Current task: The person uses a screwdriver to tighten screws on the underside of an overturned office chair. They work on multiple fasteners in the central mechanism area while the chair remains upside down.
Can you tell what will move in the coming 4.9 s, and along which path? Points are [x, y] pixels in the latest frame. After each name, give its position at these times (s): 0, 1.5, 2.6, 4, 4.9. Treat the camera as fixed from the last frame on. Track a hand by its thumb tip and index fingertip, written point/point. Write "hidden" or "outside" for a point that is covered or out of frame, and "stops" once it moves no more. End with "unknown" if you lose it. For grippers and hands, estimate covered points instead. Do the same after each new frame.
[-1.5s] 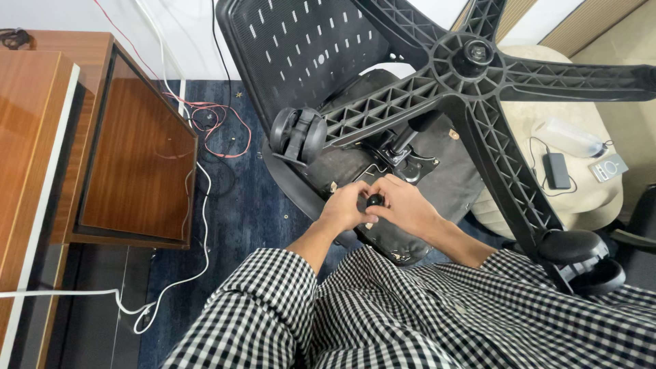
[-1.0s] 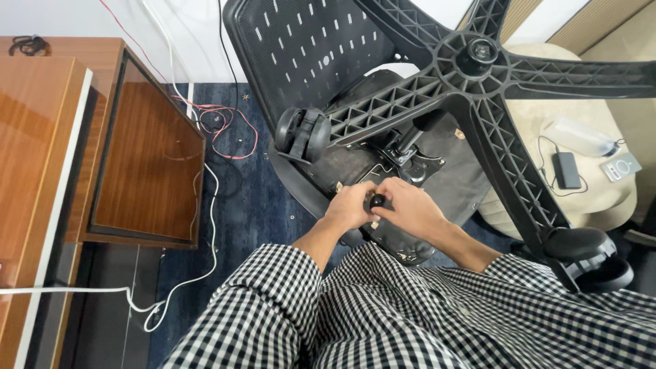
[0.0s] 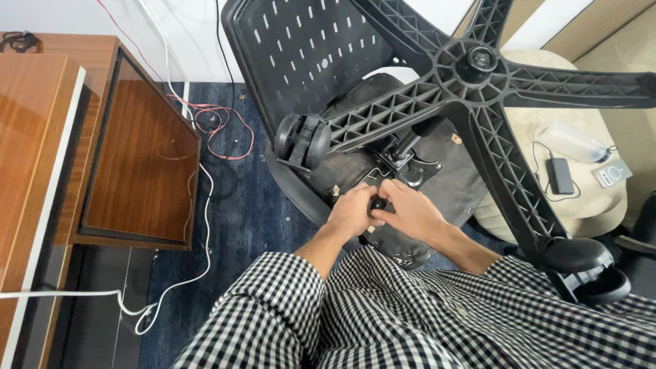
left hand: [380, 223]/[377, 199] [372, 211]/[377, 165] [376, 213]/[377, 194] [377, 218]/[377, 196] [380, 211]/[376, 191]

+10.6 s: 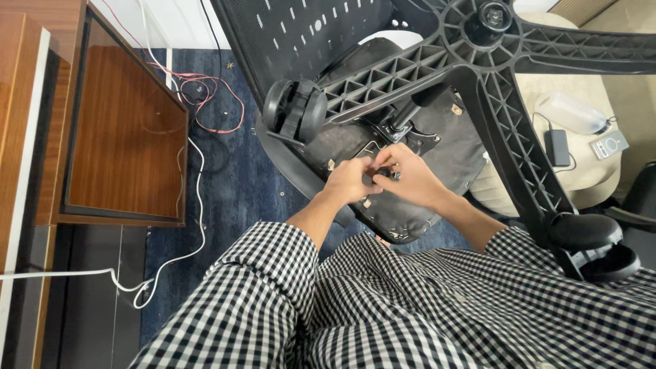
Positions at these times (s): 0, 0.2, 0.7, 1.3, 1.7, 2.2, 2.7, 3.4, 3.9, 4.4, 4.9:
left hand: [379, 192]/[374, 172] [381, 190]/[369, 169] [381, 186]/[374, 168] [381, 187]/[376, 165] [382, 188]/[375, 165] [382, 184]/[376, 170] [380, 184]/[374, 167] [379, 185]/[376, 161] [383, 190]/[373, 158] [379, 187]/[370, 160] [379, 184]/[373, 169]

